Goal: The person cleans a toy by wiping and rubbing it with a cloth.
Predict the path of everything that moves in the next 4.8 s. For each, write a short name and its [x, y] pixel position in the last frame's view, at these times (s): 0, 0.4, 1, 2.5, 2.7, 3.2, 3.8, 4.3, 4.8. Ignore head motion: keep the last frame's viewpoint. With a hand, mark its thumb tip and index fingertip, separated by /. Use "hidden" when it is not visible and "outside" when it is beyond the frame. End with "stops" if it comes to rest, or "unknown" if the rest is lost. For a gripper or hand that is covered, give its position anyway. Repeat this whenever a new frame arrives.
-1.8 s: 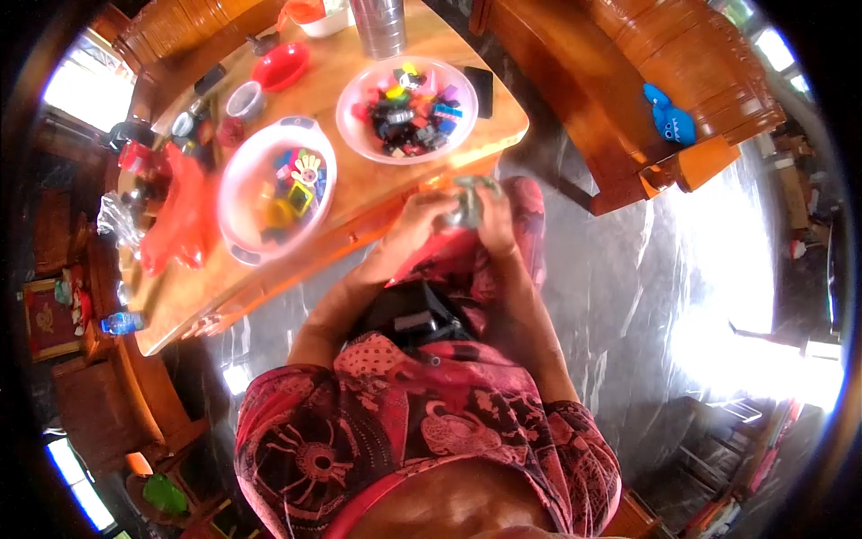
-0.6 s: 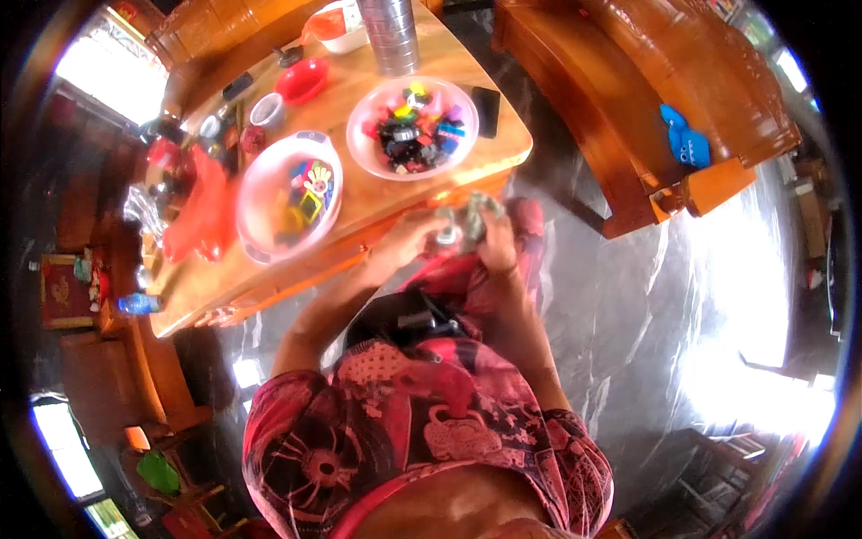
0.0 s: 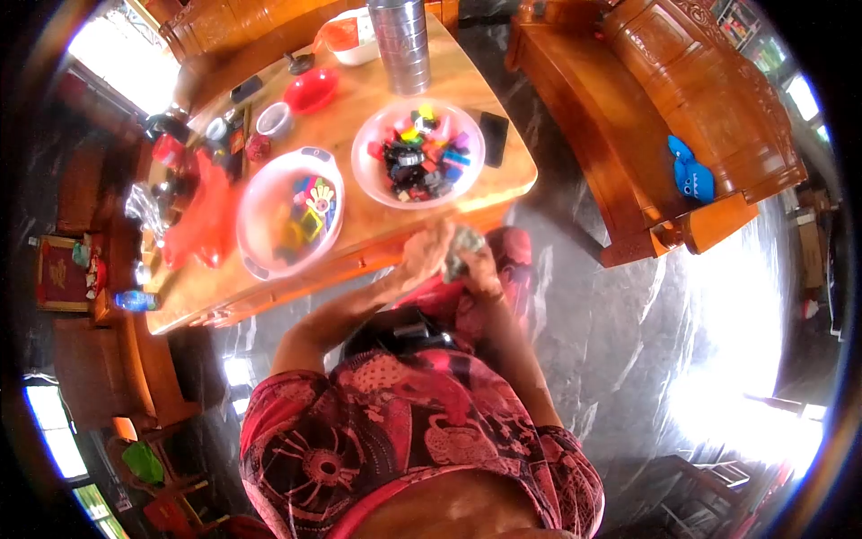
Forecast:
left hand: [448, 234]/[451, 223] [445, 246]/[447, 230] [434, 221]/[438, 225] [429, 236]/[438, 237] [428, 237]/[439, 237] [425, 232]/[440, 228] [428, 236]/[440, 231] [433, 239]/[435, 239] [432, 244]/[437, 244]
right hand: [456, 247]/[456, 231] [457, 235]/[456, 223] [445, 239]/[446, 223] [447, 238]/[448, 230] [452, 235]/[451, 225] [452, 239]/[450, 225] [449, 238]/[451, 229] [439, 254]/[442, 233] [449, 241]/[455, 233]

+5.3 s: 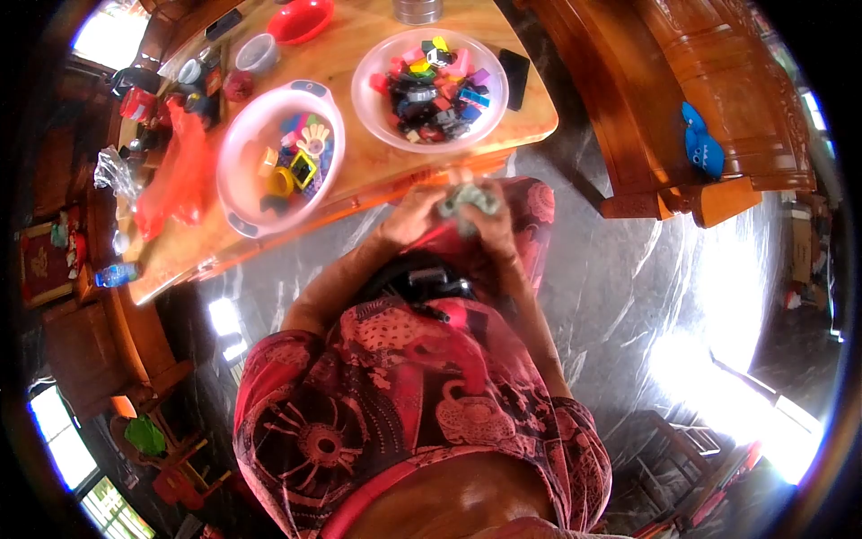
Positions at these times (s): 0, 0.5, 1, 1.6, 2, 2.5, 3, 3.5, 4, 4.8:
right hand: [464, 207]/[474, 182] [461, 202]/[468, 193] [478, 199]/[475, 179] [460, 204]/[465, 195] [475, 197]/[470, 193] [457, 208]/[460, 195] [457, 212]/[459, 188] [464, 203]/[465, 193] [466, 203]/[468, 183] [466, 202]/[468, 190]

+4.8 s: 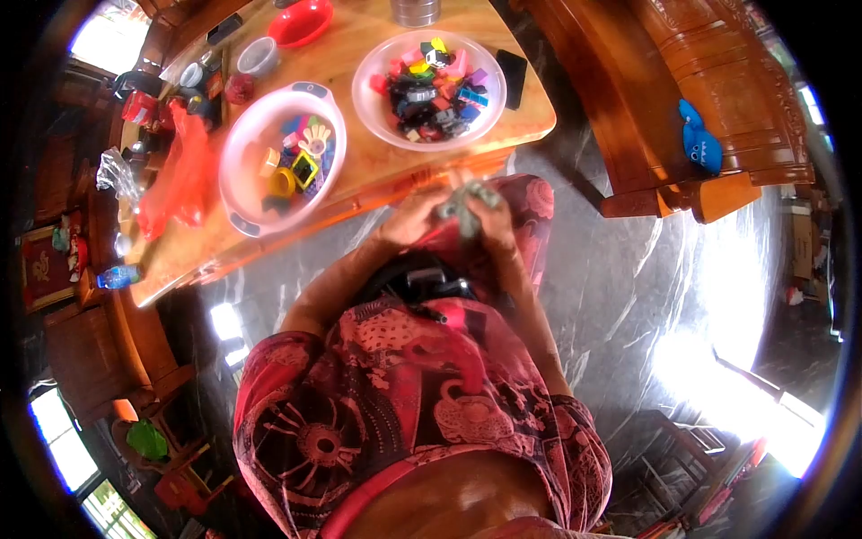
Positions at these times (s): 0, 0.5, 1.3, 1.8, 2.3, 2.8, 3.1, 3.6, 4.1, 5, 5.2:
left hand: [448, 189]/[458, 190] [446, 196]/[450, 194] [449, 197]/[454, 195] [455, 194]/[459, 200] [436, 185]/[445, 189] [447, 215]/[454, 209] [446, 197]/[456, 196] [441, 194]/[457, 193] [451, 193]/[460, 192] [293, 148]/[290, 151] [274, 159]/[267, 162]
right hand: [466, 197]/[468, 187] [454, 211]/[457, 186] [453, 213]/[456, 189] [465, 199]/[464, 187] [454, 213]/[464, 176] [459, 199]/[464, 192] [459, 202]/[461, 190] [447, 214]/[450, 191] [465, 196]/[459, 193] [473, 192]/[457, 196] [473, 192]/[459, 201]

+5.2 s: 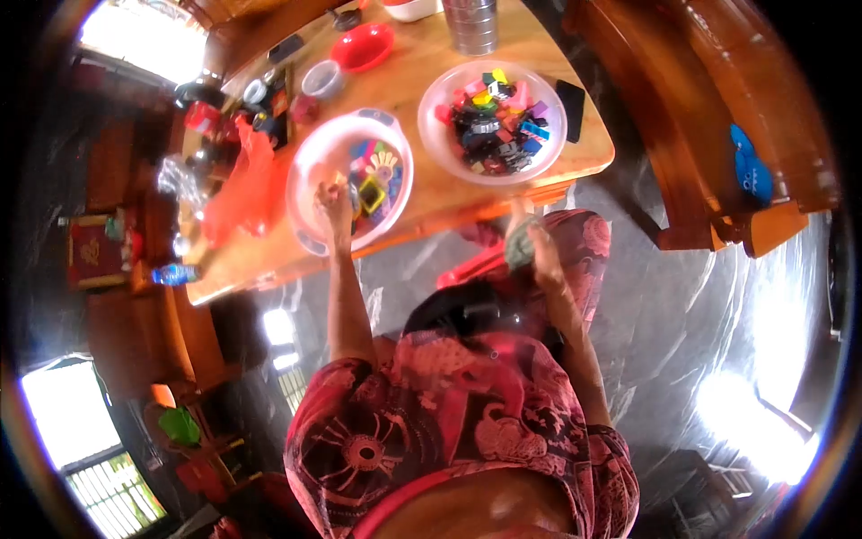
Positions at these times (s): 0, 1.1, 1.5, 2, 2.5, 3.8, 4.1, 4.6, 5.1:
gray-green cloth: [521, 243] [524, 235] [528, 239] [537, 232] [541, 234] [542, 242] stops
dark toy block: hidden hidden [478, 141] [520, 210] hidden hidden [520, 242] [521, 237] hidden
left hand: [342, 184]/[334, 186] [466, 133]/[465, 116] [502, 157]/[491, 143] [528, 196]/[540, 194] [521, 229]/[529, 225] [531, 243]/[534, 236] [519, 228]/[525, 233] [524, 222]/[527, 227] [524, 248]/[523, 242]
right hand: [535, 228]/[520, 236] [519, 240]/[515, 233] [524, 241]/[524, 227] [532, 235]/[539, 212] [532, 234]/[545, 213] [540, 229]/[536, 223] [538, 233]/[534, 219] [533, 238]/[535, 223] [539, 228]/[532, 227]

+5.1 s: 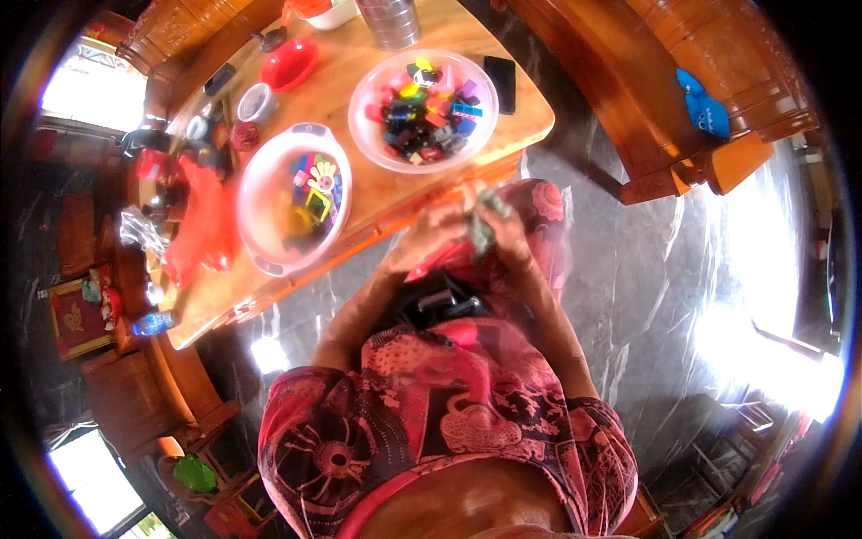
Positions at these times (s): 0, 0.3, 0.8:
left hand: [469, 228]/[467, 222] [464, 223]/[471, 216] [461, 208]/[466, 210]
right hand: [482, 205]/[476, 206] [475, 214]/[473, 210] [468, 225]/[469, 212]

